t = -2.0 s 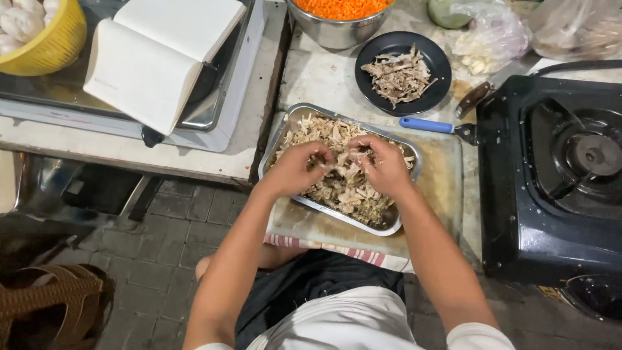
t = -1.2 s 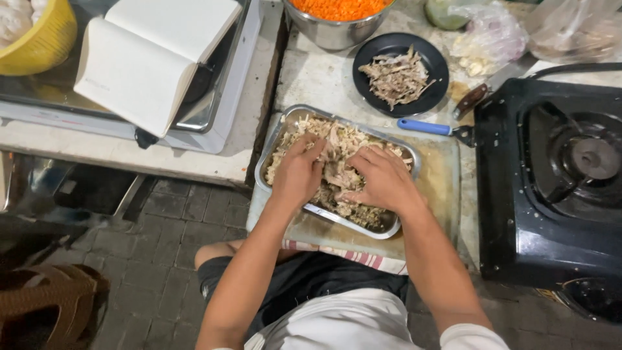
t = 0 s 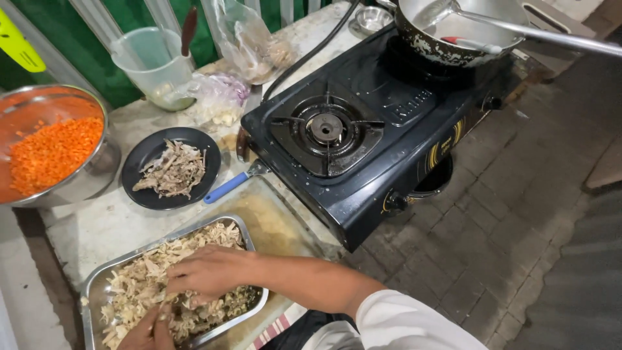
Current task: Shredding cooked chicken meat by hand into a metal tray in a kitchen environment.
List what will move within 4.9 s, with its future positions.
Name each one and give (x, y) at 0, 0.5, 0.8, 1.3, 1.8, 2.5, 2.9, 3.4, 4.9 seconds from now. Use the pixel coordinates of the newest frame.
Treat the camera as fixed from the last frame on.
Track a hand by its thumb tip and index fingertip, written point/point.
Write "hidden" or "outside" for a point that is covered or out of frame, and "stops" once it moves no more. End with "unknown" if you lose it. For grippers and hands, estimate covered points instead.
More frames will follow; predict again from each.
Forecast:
shredded cooked chicken: (165, 290) (166, 295) (165, 296) (166, 294) (169, 293) (182, 293) (183, 287) (180, 285) (170, 288)
left hand: (164, 307)/(163, 302) (172, 309)/(166, 301) (163, 307)/(158, 297) (167, 302)/(159, 290) (166, 302)/(153, 284) (152, 308)/(148, 292) (178, 302)/(176, 289) (179, 300)/(178, 291) (150, 307)/(137, 288)
right hand: (189, 298)/(172, 295) (187, 306)/(168, 296) (179, 294)/(165, 298) (182, 288)/(153, 287) (178, 289)/(164, 293) (195, 269)/(183, 268) (208, 283)/(200, 270) (202, 287)/(185, 280) (187, 266)/(185, 265)

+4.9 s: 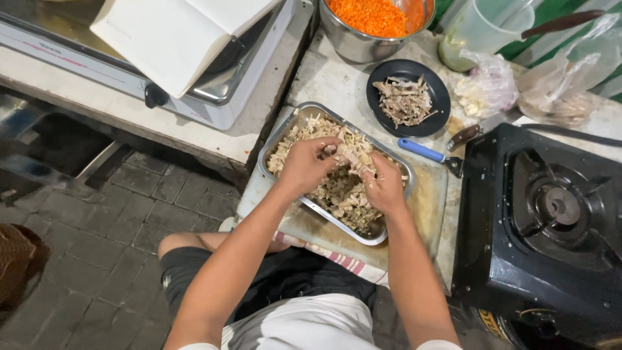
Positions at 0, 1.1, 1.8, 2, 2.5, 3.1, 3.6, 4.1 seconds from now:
left hand: (337, 163)/(342, 143) (337, 160)/(340, 145) (345, 157)/(334, 148) (348, 164)/(341, 154) (326, 144)/(327, 144) (333, 149)/(344, 146) (339, 151)/(343, 148) (358, 163)/(357, 144)
right hand: (361, 165)/(357, 162) (343, 175)/(344, 168) (350, 172)/(342, 176) (347, 175)/(343, 179) (364, 168)/(368, 158) (358, 175)/(361, 148) (347, 164)/(356, 162) (359, 158)/(359, 149)

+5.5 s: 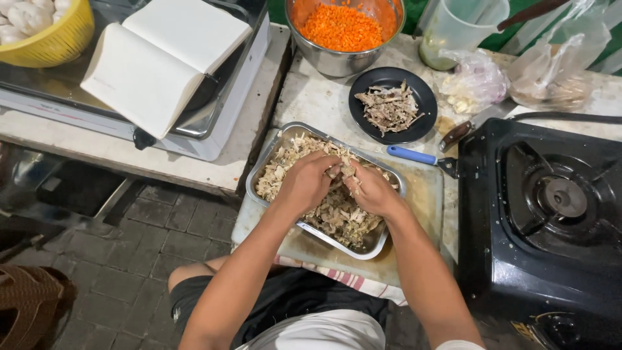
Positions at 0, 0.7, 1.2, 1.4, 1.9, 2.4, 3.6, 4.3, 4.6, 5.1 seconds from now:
shredded cooked chicken: (338, 179) (342, 183) (338, 183) (337, 183) (335, 184) (341, 182) (336, 185) (338, 182) (339, 184) (326, 192)
small chicken bone: hidden hidden hidden hidden hidden hidden hidden hidden (334, 168) (361, 106)
left hand: (335, 168)/(341, 163) (337, 181)/(342, 180) (327, 178)/(329, 191) (327, 180)/(325, 190) (322, 174)/(327, 179) (335, 178)/(341, 191) (324, 170)/(320, 182) (322, 174)/(326, 167) (327, 174)/(334, 171) (347, 121)/(348, 120)
right hand: (344, 179)/(341, 168) (349, 178)/(349, 180) (336, 178)/(335, 167) (335, 175)/(338, 171) (353, 186)/(345, 167) (342, 173)/(347, 161) (348, 173)/(346, 159) (353, 171)/(353, 153) (344, 177)/(347, 162) (350, 195)/(342, 187)

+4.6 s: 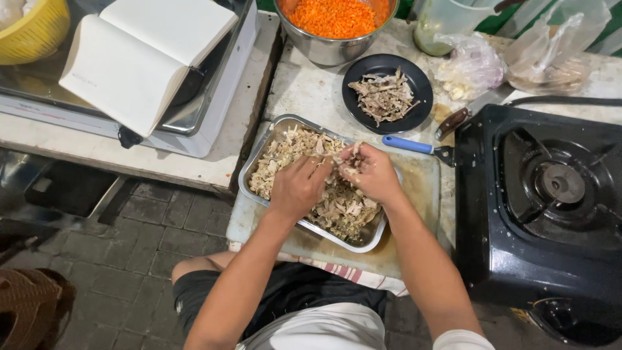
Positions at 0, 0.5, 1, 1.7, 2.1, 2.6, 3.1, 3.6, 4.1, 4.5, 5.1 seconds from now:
shredded cooked chicken: (334, 177) (322, 186) (320, 182) (335, 187) (332, 176) (336, 183) (329, 181) (324, 180) (325, 178) (330, 180) (331, 180)
small chicken bone: (328, 161) (355, 95) hidden hidden hidden hidden hidden hidden hidden hidden hidden
left hand: (321, 167)/(328, 164) (340, 111)/(342, 111) (330, 96)/(332, 98) (326, 181)/(332, 170) (321, 175)/(328, 167) (324, 175)/(342, 165) (332, 180)/(335, 172) (322, 172)/(322, 165) (320, 169)/(319, 159) (324, 174)/(327, 160) (329, 174)/(330, 166)
right hand: (339, 170)/(342, 154) (346, 187)/(338, 180) (346, 179)/(337, 163) (344, 194)/(348, 168) (340, 174)/(339, 160) (346, 183)/(347, 174) (349, 184)/(338, 179) (339, 179)/(336, 177) (340, 179)/(341, 178) stops

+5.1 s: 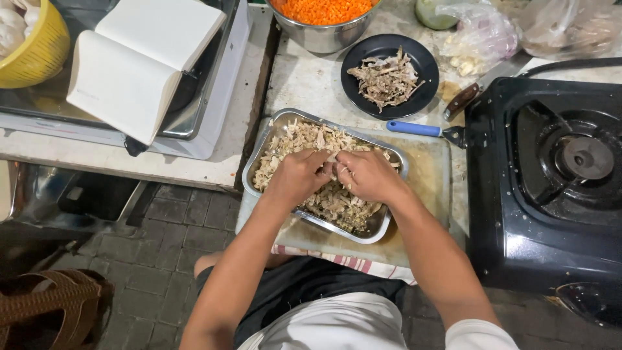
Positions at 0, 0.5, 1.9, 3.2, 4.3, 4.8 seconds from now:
left hand: (329, 165)/(329, 157) (327, 172)/(323, 165) (330, 169)/(327, 165) (318, 162)/(320, 152) (317, 158)/(323, 159) (325, 165)/(326, 163)
right hand: (339, 172)/(345, 172) (339, 176)/(343, 174) (342, 176)/(342, 173) (347, 154)/(345, 163) (341, 170)/(341, 143) (338, 165)/(342, 151)

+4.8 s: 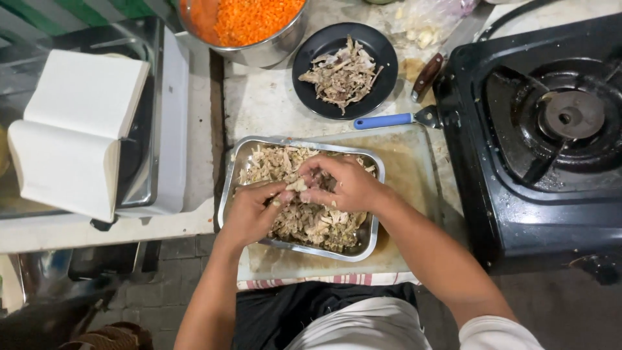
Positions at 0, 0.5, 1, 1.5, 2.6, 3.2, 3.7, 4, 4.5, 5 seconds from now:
shredded cooked chicken: (303, 198) (308, 197) (316, 196) (295, 205) (297, 199) (297, 192) (295, 197) (297, 195) (302, 197) (294, 191)
small chicken scrap: (295, 186) (325, 63) hidden hidden hidden hidden hidden hidden hidden hidden
left hand: (292, 195)/(293, 192) (317, 91)/(329, 52) (312, 208)/(310, 178) (267, 206)/(279, 191) (271, 212)/(262, 179) (295, 237)/(292, 234) (295, 220)/(291, 206) (298, 218)/(297, 202) (291, 218)/(297, 208) (346, 244)/(329, 225)
right hand: (303, 194)/(304, 177) (337, 169)/(327, 165) (340, 213)/(333, 185) (316, 214)/(303, 195) (340, 200)/(316, 180) (319, 228)/(323, 227) (308, 214)/(306, 211) (308, 210)/(302, 199) (338, 201)/(314, 193) (340, 197)/(328, 189)

